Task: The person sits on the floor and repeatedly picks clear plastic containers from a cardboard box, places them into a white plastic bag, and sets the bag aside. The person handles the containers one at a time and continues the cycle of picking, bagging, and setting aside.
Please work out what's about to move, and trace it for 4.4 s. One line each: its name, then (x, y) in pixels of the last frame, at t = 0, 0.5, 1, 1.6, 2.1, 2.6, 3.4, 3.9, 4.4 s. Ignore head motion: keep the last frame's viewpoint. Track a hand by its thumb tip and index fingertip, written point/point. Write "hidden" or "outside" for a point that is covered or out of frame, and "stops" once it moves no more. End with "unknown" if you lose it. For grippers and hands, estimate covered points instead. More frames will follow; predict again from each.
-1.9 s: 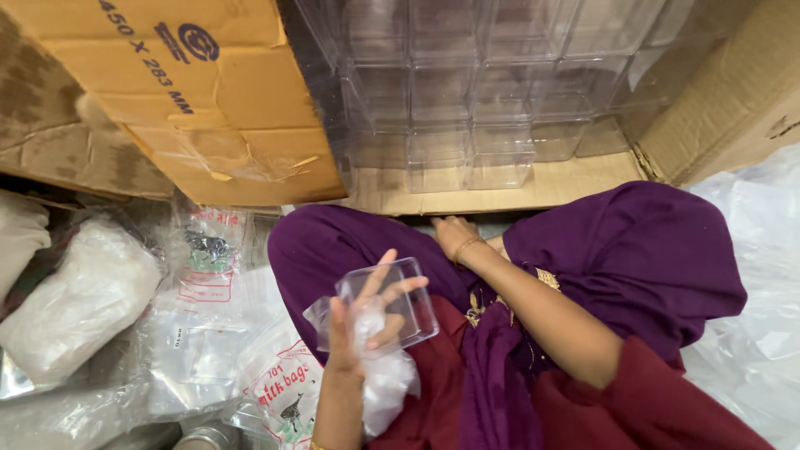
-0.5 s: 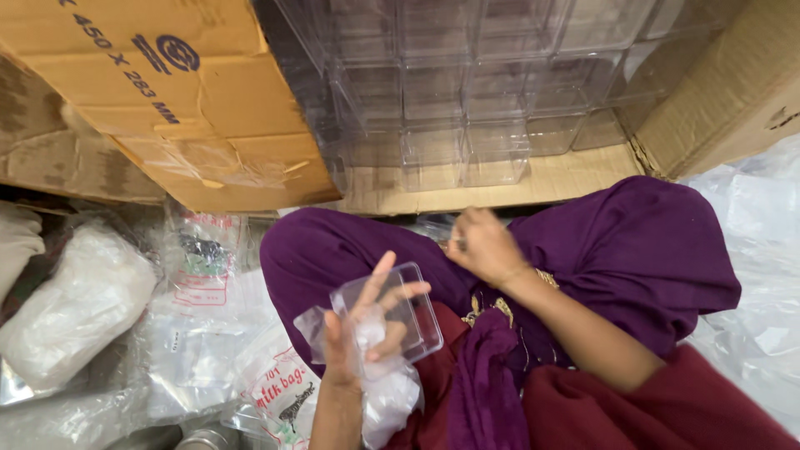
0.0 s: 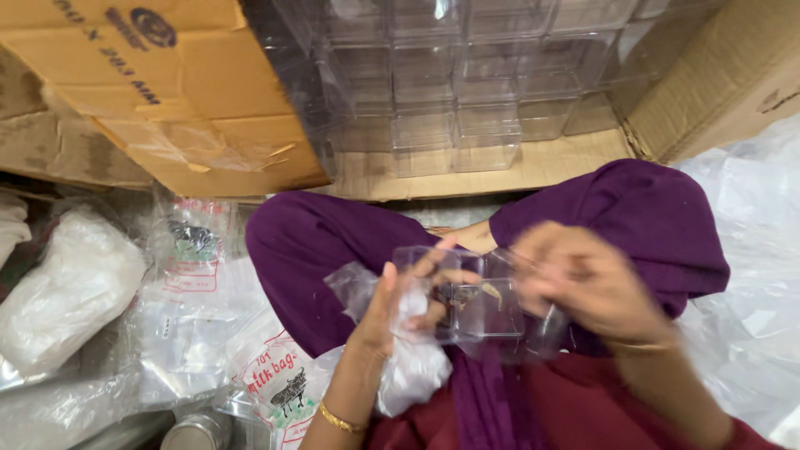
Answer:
bunch of thin white plastic bags: (406, 356) (417, 374) (425, 375) (438, 307) (444, 313) (450, 299) (419, 282) (423, 270) (495, 278)
clear plastic container: (435, 290) (454, 294) (468, 296) (486, 165) (486, 165) (486, 165) (480, 212) (537, 297) hidden
clear plastic lid: (525, 306) (495, 292) (501, 296) (488, 158) (488, 158) (488, 158) (481, 206) (547, 295) hidden
thin white plastic bag: hidden hidden hidden hidden hidden hidden (503, 259) (518, 303) hidden
left hand: (382, 260)/(446, 238) (429, 261)/(461, 251) (449, 266)/(466, 251) (420, 216)/(439, 206) (460, 238)/(459, 237) (458, 231)/(467, 231) (440, 194)/(442, 187) (511, 202)/(514, 194) (533, 209)/(542, 202)
right hand: (532, 285)/(537, 279) (489, 347)/(501, 228) (486, 354)/(486, 241) (472, 224)/(492, 186) (494, 231)/(481, 229) (507, 219)/(495, 224) (513, 185)/(505, 180) (600, 260)/(547, 238) unknown

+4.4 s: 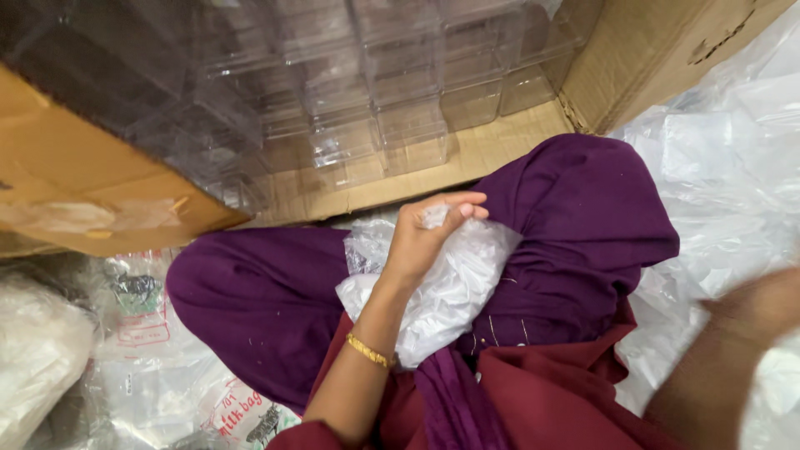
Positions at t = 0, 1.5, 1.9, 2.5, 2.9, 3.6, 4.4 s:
bunch of thin white plastic bags: (444, 285) (435, 271) (458, 280) (467, 285) (434, 280) (390, 243) (416, 226)
clear plastic container: (412, 138) (422, 197) (744, 188) hidden hidden hidden hidden
clear plastic container: (346, 153) (346, 153) (346, 153) (346, 153) (346, 153) (346, 153) (415, 200)
thin white plastic bag: hidden (432, 219) (722, 183) hidden hidden hidden hidden
left hand: (471, 209)/(480, 199) (391, 206)/(393, 188) (477, 206)/(487, 184) (482, 215)/(486, 204) (424, 214)/(426, 230) (343, 168)/(337, 171) (387, 176)/(395, 177)

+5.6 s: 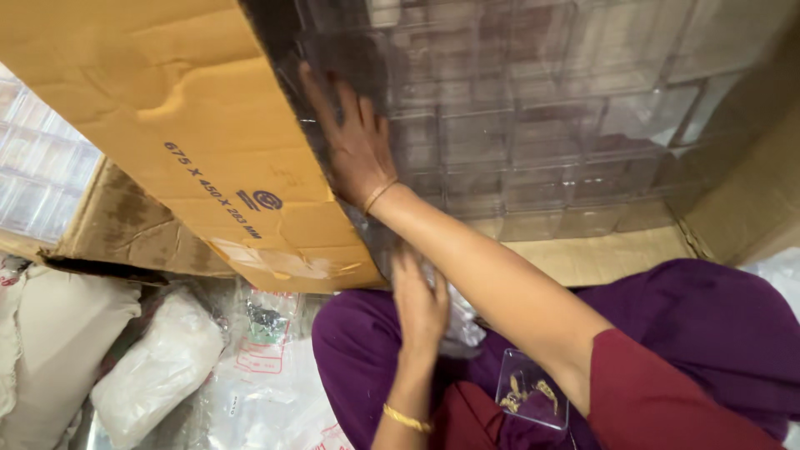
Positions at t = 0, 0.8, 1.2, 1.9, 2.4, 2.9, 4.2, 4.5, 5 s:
bunch of thin white plastic bags: (456, 319) (492, 334) (482, 334) (470, 172) (430, 271) (418, 337) outside outside outside
clear plastic container: hidden hidden hidden hidden hidden hidden (468, 396) (479, 406) (413, 399)
clear plastic container: hidden hidden hidden (726, 55) (752, 139) (630, 243) stops
clear plastic container: hidden hidden hidden hidden (460, 173) (444, 260) (444, 267) stops
left hand: (435, 264)/(404, 233) (445, 263)/(413, 247) (437, 269)/(400, 237) (444, 82)/(404, 46) (434, 206)/(375, 171) (435, 289)/(392, 253) (465, 409)/(449, 350) (444, 396)/(468, 354) (356, 380)/(409, 341)
right hand: (318, 158)/(321, 83) (571, 260)/(606, 236) (660, 175)/(701, 148) (764, 57)/(794, 33) (733, 181)/outside (598, 278)/(622, 224) (492, 334)/(483, 319) (483, 314)/(490, 309) (494, 313)/(491, 307)

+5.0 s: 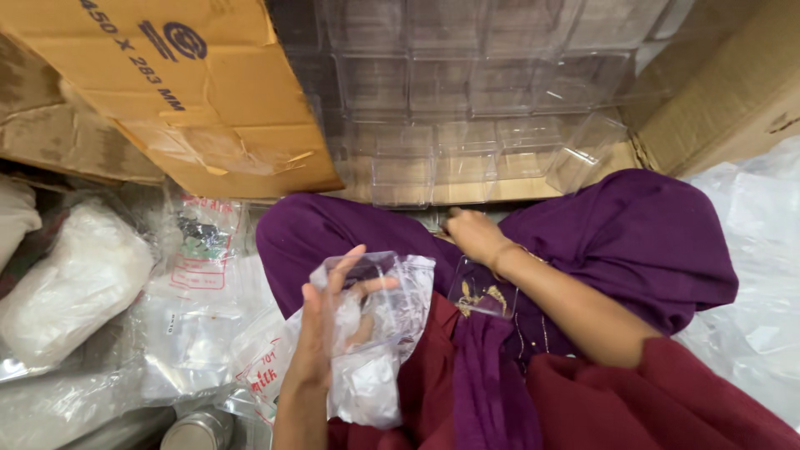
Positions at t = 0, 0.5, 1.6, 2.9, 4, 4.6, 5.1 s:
bunch of thin white plastic bags: (369, 369) (371, 363) (374, 365) (438, 364) (384, 428) (353, 361) (429, 364)
clear plastic lid: (484, 288) (484, 288) (484, 288) (484, 288) (484, 288) (551, 226) (506, 274)
clear plastic container: (365, 300) (386, 294) (396, 295) (482, 301) (461, 180) stops
clear plastic lid: hidden (448, 223) (483, 210) (512, 304) (461, 174) stops
clear plastic container: hidden hidden hidden hidden (398, 420) (429, 401) (463, 278)
left hand: (305, 279)/(362, 247) (327, 274)/(378, 252) (347, 268)/(396, 251) (469, 270)/(487, 254) (378, 400)/(376, 358) (412, 442)/(439, 363) (431, 259)/(465, 252)
right hand: (447, 232)/(444, 227) (450, 231)/(459, 223) (486, 230)/(480, 205) (505, 366)/(505, 246) (445, 192)/(495, 147) (565, 222)/(567, 203) (500, 329)/(511, 226)

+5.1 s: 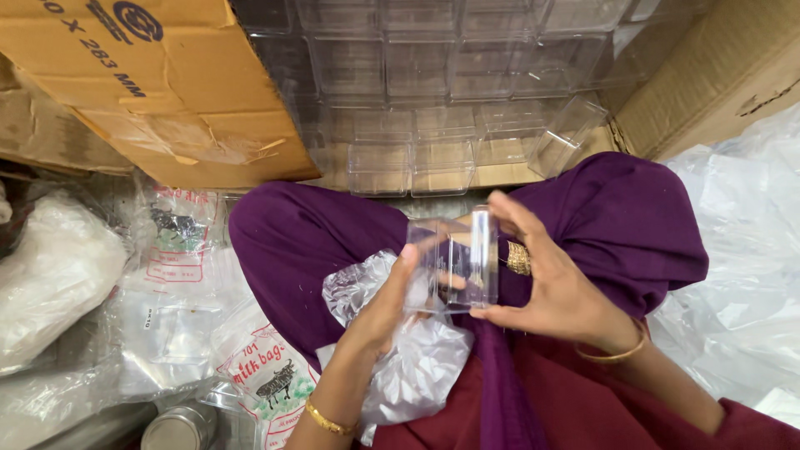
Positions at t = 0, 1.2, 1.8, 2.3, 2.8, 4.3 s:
bunch of thin white plastic bags: (410, 350) (431, 314) (439, 309) (427, 304) (401, 243) (542, 262)
clear plastic lid: (482, 259) (511, 155) (500, 160) (500, 160) (506, 191) (674, 208)
clear plastic container: (444, 265) (508, 162) (499, 165) (499, 165) (506, 197) (642, 203)
thin white plastic bag: hidden hidden hidden (486, 270) (492, 231) (626, 277)
left hand: (409, 246)/(446, 238) (445, 222)/(462, 219) (464, 234)/(465, 239) (445, 210)/(449, 216) (467, 188)/(473, 160) (602, 218)/(591, 214)
right hand: (477, 314)/(488, 211) (477, 171)/(540, 127) (503, 238)/(494, 232) (539, 233)/(535, 254) (552, 187)/(535, 157) (685, 226)/(658, 194)

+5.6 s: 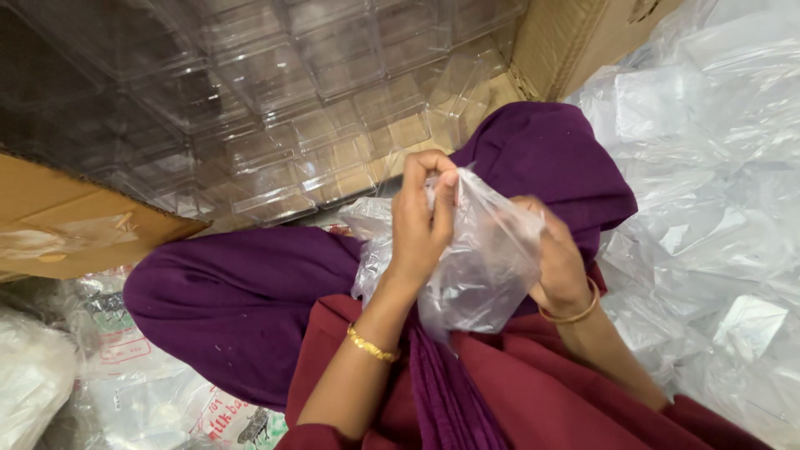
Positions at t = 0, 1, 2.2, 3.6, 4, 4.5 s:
bunch of thin white plastic bags: (406, 262) (342, 288) (390, 348) (416, 341) (426, 292) (430, 300)
clear plastic container: (488, 256) (457, 258) hidden hidden hidden hidden
clear plastic container: hidden hidden (447, 274) (501, 276) (559, 219) (561, 211)
clear plastic lid: hidden (419, 190) (477, 270) (535, 276) (569, 219) (571, 212)
thin white plastic bag: (481, 256) (432, 266) hidden hidden hidden hidden
thin white plastic bag: hidden hidden hidden hidden (525, 284) (632, 362)
left hand: (457, 178)/(451, 173) (290, 259)/(296, 265) (428, 280)/(452, 250) (505, 279)/(518, 249) (430, 236)/(432, 220) (490, 261)/(509, 237)
right hand: (535, 216)/(505, 217) (502, 259)/(475, 211) (482, 321)/(477, 253) (525, 336)/(536, 217) (546, 265)/(564, 202) (544, 252)/(536, 244)

